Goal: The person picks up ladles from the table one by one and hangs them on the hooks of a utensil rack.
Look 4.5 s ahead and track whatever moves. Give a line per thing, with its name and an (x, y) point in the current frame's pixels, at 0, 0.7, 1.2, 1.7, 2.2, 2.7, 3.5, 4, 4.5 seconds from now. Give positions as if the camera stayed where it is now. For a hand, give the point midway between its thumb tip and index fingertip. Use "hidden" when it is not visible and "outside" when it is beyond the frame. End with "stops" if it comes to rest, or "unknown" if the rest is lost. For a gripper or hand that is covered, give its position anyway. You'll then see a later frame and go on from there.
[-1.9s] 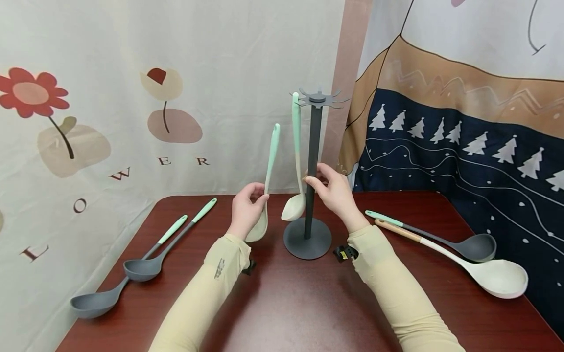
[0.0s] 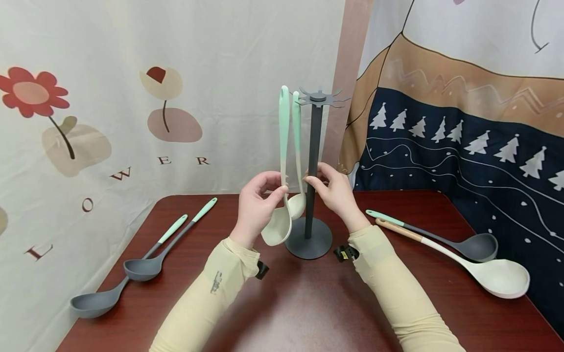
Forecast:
white ladle with mint handle: (283, 168) (287, 171) (291, 172) (295, 175) (298, 176) stops
left hand: (279, 184) (283, 185) (285, 186) (288, 189) (293, 189) (293, 189) (279, 194) (266, 198) (250, 197)

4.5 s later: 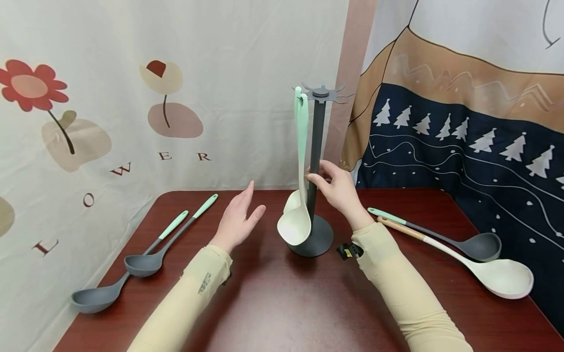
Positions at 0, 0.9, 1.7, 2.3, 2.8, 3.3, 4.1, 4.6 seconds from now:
left hand: (251, 194) (223, 200) (203, 203) (195, 208) (192, 216) (190, 222) (183, 222) (180, 227)

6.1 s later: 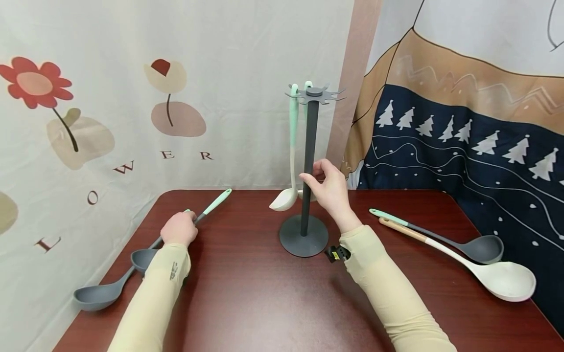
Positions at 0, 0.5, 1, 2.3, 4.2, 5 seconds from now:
grey ladle with mint handle: (186, 229) (204, 218) (219, 207) (244, 177) (263, 161) (275, 161)
left hand: (186, 226) (200, 215) (214, 204) (237, 179) (257, 168) (269, 167)

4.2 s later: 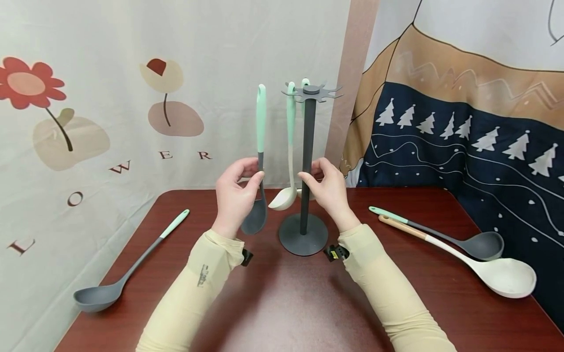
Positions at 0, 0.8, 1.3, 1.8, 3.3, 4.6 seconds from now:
grey ladle with mint handle: (261, 160) (273, 160) (279, 163) (284, 162) stops
left hand: (254, 167) (267, 166) (271, 168) (263, 171) (253, 199) (205, 207)

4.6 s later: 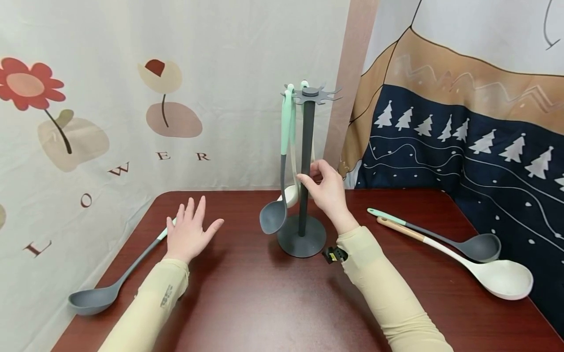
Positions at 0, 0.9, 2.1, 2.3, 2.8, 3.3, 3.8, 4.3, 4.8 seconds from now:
grey ladle with mint handle: (133, 266) (133, 266) (133, 266) (133, 266) (133, 266) (135, 265) (136, 266) (145, 257) (161, 248)
left hand: (204, 208) (177, 213) (161, 234) (160, 237) (157, 242) (150, 245) (148, 243) (157, 239) (173, 230)

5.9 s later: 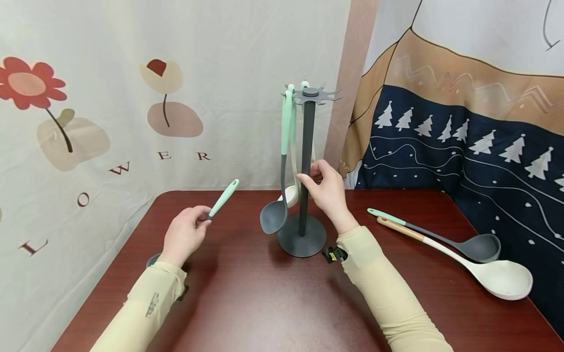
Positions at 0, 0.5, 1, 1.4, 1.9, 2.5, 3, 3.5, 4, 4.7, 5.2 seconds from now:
grey ladle with mint handle: (196, 231) (210, 224) (217, 218) (223, 215) (234, 209) (249, 199) (263, 193) (275, 187) (286, 182) (293, 181) (296, 179)
left hand: (202, 218) (209, 214) (212, 207) (218, 204) (228, 199) (242, 191) (258, 185) (268, 178) (281, 172) (288, 169) (290, 168)

